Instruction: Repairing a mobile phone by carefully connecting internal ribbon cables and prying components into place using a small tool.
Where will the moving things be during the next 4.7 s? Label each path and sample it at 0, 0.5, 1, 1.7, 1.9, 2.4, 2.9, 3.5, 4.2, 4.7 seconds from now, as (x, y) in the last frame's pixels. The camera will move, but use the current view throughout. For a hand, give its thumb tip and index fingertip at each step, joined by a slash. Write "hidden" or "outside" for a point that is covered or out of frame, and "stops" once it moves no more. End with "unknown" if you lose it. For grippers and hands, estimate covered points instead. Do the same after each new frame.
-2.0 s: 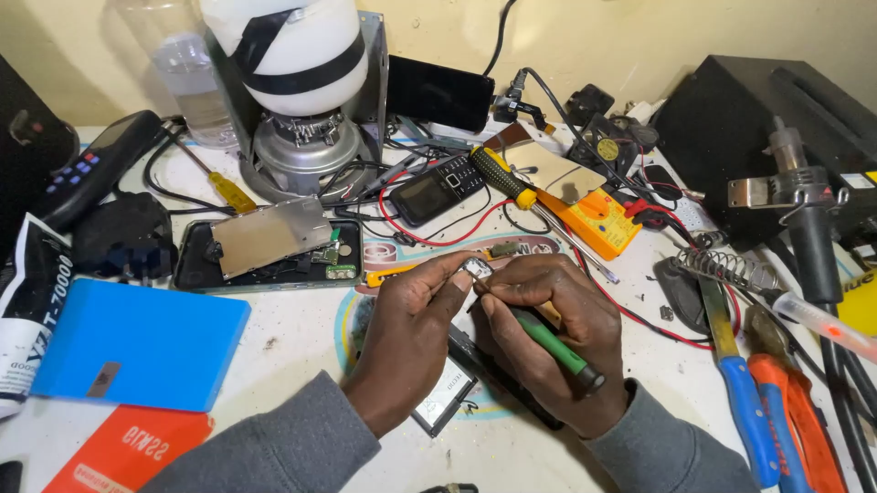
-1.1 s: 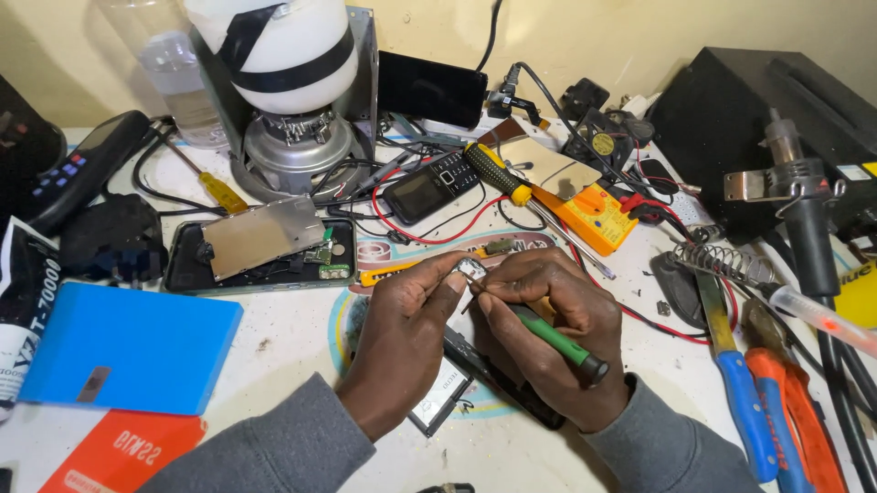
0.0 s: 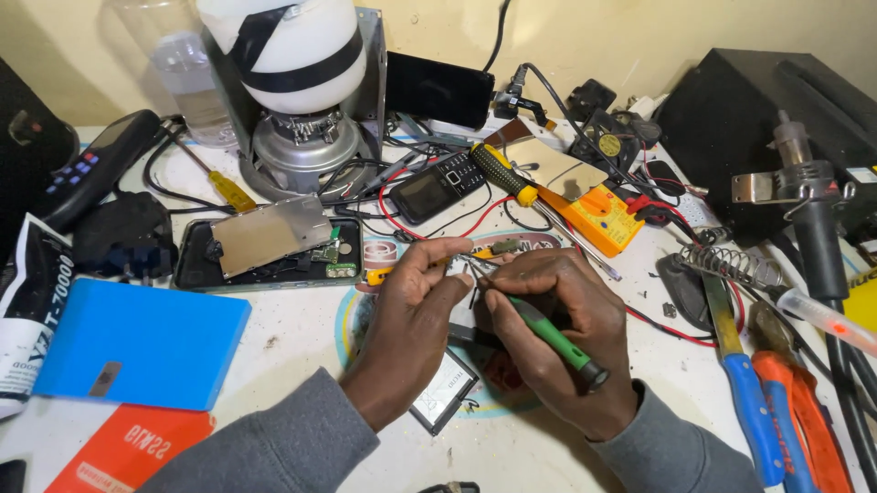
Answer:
phone frame with silver plate: (500, 304) (511, 290) (511, 293) (508, 296) (507, 294) (514, 290) (520, 277) (512, 279) stops
left hand: (467, 276)/(475, 245) (461, 271)/(473, 239) (468, 280)/(486, 244) (459, 271)/(459, 252) (458, 274)/(457, 255) (480, 279)/(509, 239) (484, 298)/(492, 258) (474, 295)/(500, 255) (470, 294)/(494, 255) (474, 289)/(494, 253)
right hand: (496, 293)/(501, 285) (492, 291)/(497, 284) (485, 290)/(486, 285) (481, 299)/(486, 296) (481, 296)/(487, 296) (492, 294)/(501, 293) (479, 304)/(491, 305) (475, 293)/(485, 301) stops

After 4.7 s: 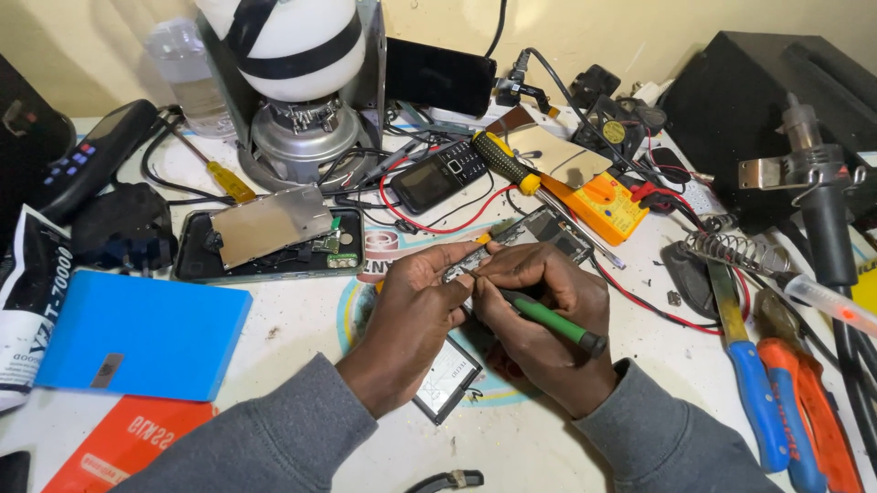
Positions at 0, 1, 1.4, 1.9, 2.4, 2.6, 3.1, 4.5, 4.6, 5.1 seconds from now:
right hand: (481, 282)/(494, 287) (486, 276)/(496, 282) (484, 279)/(497, 284) (493, 276)/(501, 284) (488, 276)/(499, 285) (494, 274)/(501, 284) (491, 276)/(501, 287) (491, 278)/(497, 284) (490, 274)/(498, 281) (501, 270)/(511, 278)

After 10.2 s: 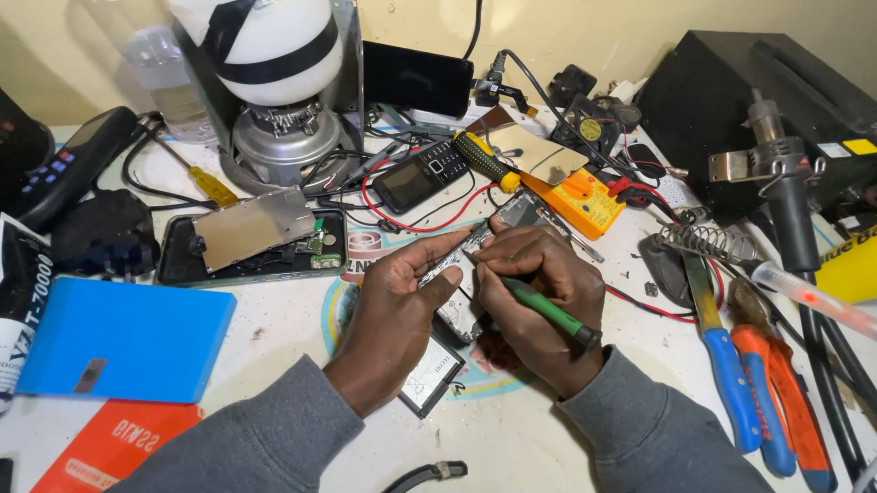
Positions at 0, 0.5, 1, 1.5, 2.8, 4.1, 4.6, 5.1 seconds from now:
green-handled screwdriver: (543, 305) (544, 298) (545, 297) (545, 302) (546, 297) (555, 293) (556, 292) (565, 287)
right hand: (476, 261)/(493, 272) (483, 256)/(495, 263) (484, 257)/(496, 264) (478, 263)/(491, 266) (480, 260)/(494, 264) (484, 259)/(499, 262) (483, 258)/(498, 261) (496, 251)/(508, 254)

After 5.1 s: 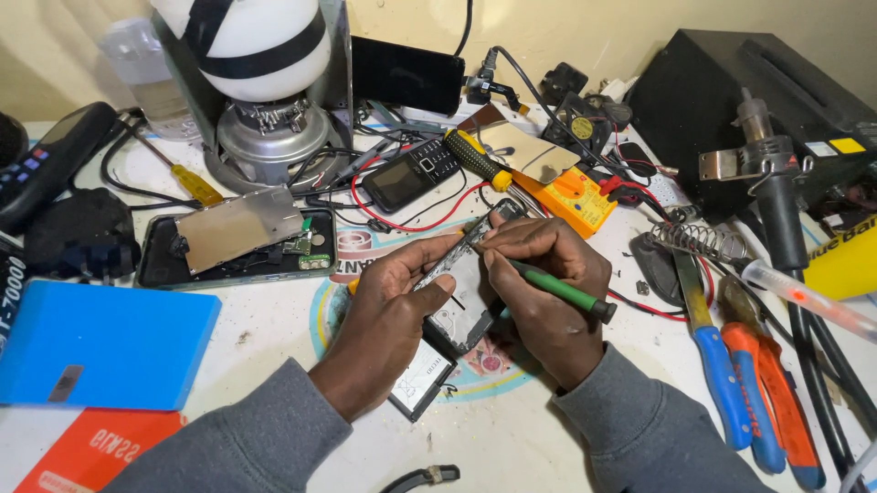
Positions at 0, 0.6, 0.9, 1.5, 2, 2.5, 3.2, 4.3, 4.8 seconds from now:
green-handled screwdriver: (556, 286) (541, 300) (544, 300) (541, 300) (541, 296) (541, 331) (545, 318) (557, 315) (550, 313)
phone frame with silver plate: (478, 275) (467, 286) (468, 285) (466, 285) (466, 289) (474, 299) (465, 303) stops
right hand: (487, 250)/(499, 253) (471, 263)/(487, 267) (472, 262)/(486, 268) (466, 267)/(480, 269) (474, 264)/(488, 265) (478, 284)/(494, 287) (482, 273)/(493, 280) stops

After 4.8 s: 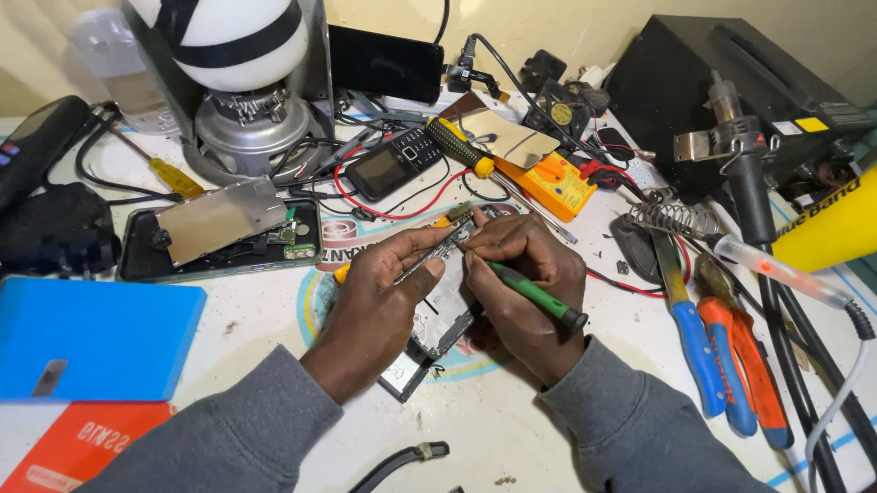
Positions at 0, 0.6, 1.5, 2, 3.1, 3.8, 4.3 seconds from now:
green-handled screwdriver: (533, 292) (530, 291) (525, 291) (551, 274) (515, 286) (708, 253) (697, 225)
phone frame with silver plate: (448, 285) (449, 283) (451, 281) (458, 280) (472, 286) (475, 274) (475, 273)
left hand: (435, 262)/(453, 233) (434, 262)/(452, 233) (434, 262)/(450, 230) (436, 260)/(450, 226) (471, 291)/(490, 234) (445, 269)/(461, 226) (446, 254)/(457, 227)
right hand: (467, 253)/(478, 259) (462, 254)/(474, 259) (468, 252)/(478, 258) (487, 237)/(499, 237) (470, 248)/(476, 257) (631, 202)/(625, 241) (591, 168)/(597, 193)

